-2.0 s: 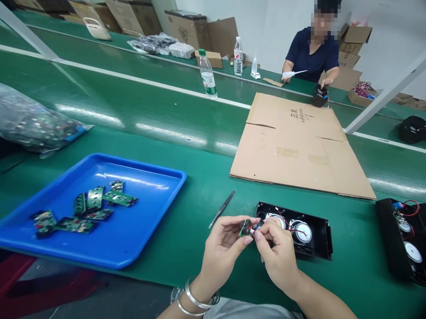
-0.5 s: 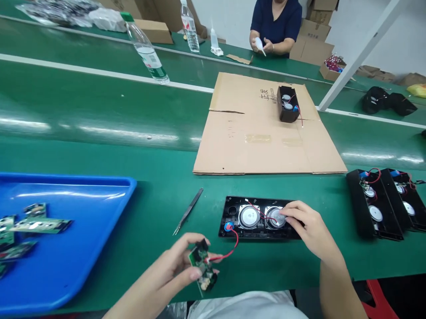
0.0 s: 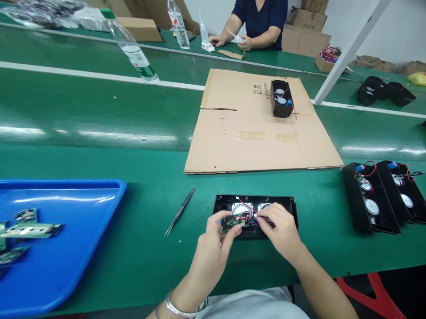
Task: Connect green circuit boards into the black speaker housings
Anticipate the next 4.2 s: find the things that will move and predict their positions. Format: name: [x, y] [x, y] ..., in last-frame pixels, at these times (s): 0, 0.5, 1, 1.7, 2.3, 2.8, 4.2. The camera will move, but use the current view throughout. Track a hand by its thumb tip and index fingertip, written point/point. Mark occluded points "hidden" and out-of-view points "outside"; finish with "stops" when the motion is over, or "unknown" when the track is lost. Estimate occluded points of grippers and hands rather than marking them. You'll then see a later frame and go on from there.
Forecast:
green circuit board: [234, 222] [237, 223] [238, 224] [233, 228] [229, 226] [241, 217] [241, 215]
left hand: [236, 224]/[231, 216] [240, 224]/[238, 215] [238, 227]/[242, 216] [231, 232]/[236, 220] [232, 227]/[233, 215] [243, 220]/[242, 200] [242, 219]/[246, 199]
right hand: [258, 215]/[255, 220] [251, 220]/[251, 230] [249, 220]/[249, 229] [247, 220]/[243, 214] [259, 217]/[255, 218] [254, 224]/[247, 230] [253, 223]/[250, 228]

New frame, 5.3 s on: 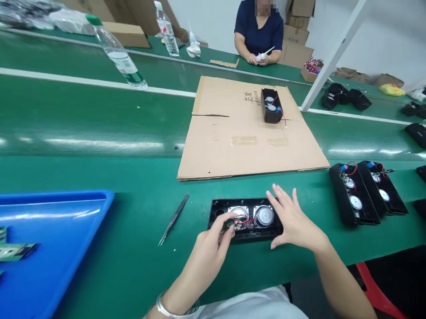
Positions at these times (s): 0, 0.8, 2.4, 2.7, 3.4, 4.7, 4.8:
black speaker housing: [246, 220] [326, 206] [329, 178] [306, 169] [328, 198] [318, 202] [318, 202]
black speaker housing: [271, 105] [271, 105] hidden hidden hidden [251, 228] [251, 228]
green circuit board: [231, 225] [313, 228] [323, 178] [299, 168] [319, 189] [315, 187] [315, 187]
green circuit board: hidden hidden hidden hidden hidden outside [2, 237]
green circuit board: hidden hidden hidden hidden hidden [35, 215] [57, 211]
left hand: [233, 227]/[238, 217] [257, 146]/[256, 146] unknown
right hand: [268, 242]/[263, 193] [329, 233]/[354, 202] [324, 205]/[341, 191] [304, 196]/[322, 183] [321, 213]/[341, 208] [201, 237]/[189, 239] [207, 235]/[197, 237]

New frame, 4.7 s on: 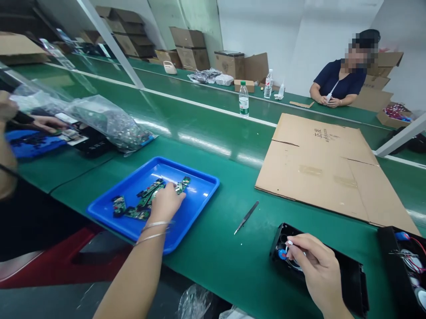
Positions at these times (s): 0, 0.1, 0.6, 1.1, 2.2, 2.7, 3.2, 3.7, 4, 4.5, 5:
green circuit board: [177, 189] [187, 191] [277, 243] [278, 248] [286, 237] [281, 273] [304, 262] [300, 257] [300, 258] [301, 255] [302, 256]
green circuit board: [185, 183] [194, 184] [191, 189] stops
left hand: [189, 193]/[185, 189] [201, 195]/[197, 191] [281, 256]/[282, 232] [285, 253]/[281, 239] [281, 243]/[288, 235] [289, 282]/[287, 266] [309, 271]/[311, 259] [304, 263]/[302, 249] [305, 266]/[306, 252] [300, 260]/[304, 248] [300, 259]/[305, 247]
right hand: [290, 246]/[283, 243] [293, 247]/[287, 244] [297, 253]/[293, 259] [295, 250]/[294, 263] [292, 246]/[284, 247] [348, 285]/[324, 278] [319, 280]/[311, 285] [317, 263]/[308, 264] [314, 264]/[308, 274] [320, 264]/[308, 256] [321, 264]/[307, 255]

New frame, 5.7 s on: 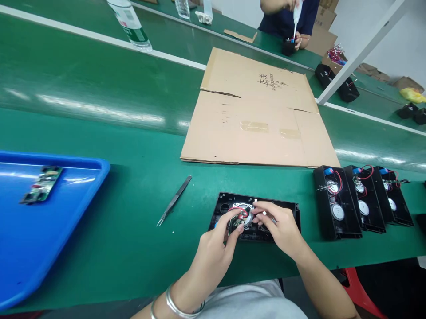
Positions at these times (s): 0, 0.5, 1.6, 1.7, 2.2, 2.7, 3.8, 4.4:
left hand: [238, 225]/[242, 212] [239, 227]/[245, 213] [239, 230]/[254, 216] [239, 231]/[254, 217] [240, 228]/[243, 215] [247, 228]/[249, 214] [253, 229]/[253, 215] [252, 229]/[256, 218]
right hand: [259, 213]/[252, 209] [261, 218]/[252, 219] [250, 222]/[245, 218] [249, 222]/[245, 221] [259, 200]/[253, 203] [261, 229]/[254, 233] stops

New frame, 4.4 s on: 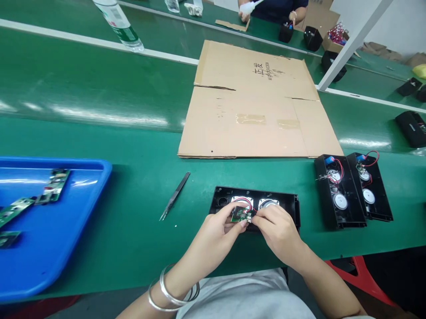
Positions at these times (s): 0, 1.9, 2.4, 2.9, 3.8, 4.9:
black speaker housing: [256, 209] [398, 144] [400, 168] [401, 185] stops
black speaker housing: [313, 38] [313, 38] [313, 38] [307, 73] [282, 157] [241, 202]
green circuit board: [242, 214] [380, 152] [388, 164] [394, 172] [394, 172] hidden
black tweezers: [175, 196] hidden hidden hidden hidden [142, 173]
right hand: [256, 220]/[250, 226] [385, 177]/outside unknown

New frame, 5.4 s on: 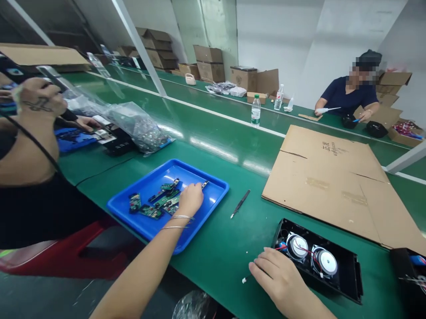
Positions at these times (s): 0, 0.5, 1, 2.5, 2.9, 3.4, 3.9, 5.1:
green circuit board: [202, 186] [275, 238] [281, 251] [285, 262] [285, 262] [288, 268] [294, 289] [304, 260]
left hand: [208, 189]/[205, 187] [275, 242]/[265, 245] [277, 258]/[283, 263] [290, 265]/[289, 248] [291, 274]/[289, 251] [293, 280]/[293, 260] [296, 296]/[295, 277] [301, 268]/[305, 257]
right hand: [261, 270]/[246, 266] [294, 249]/[289, 254] [301, 255]/[298, 257] [295, 273]/[286, 271] [294, 272]/[285, 272] [294, 271]/[287, 270] [327, 273]/[314, 269] [311, 264]/[305, 276]

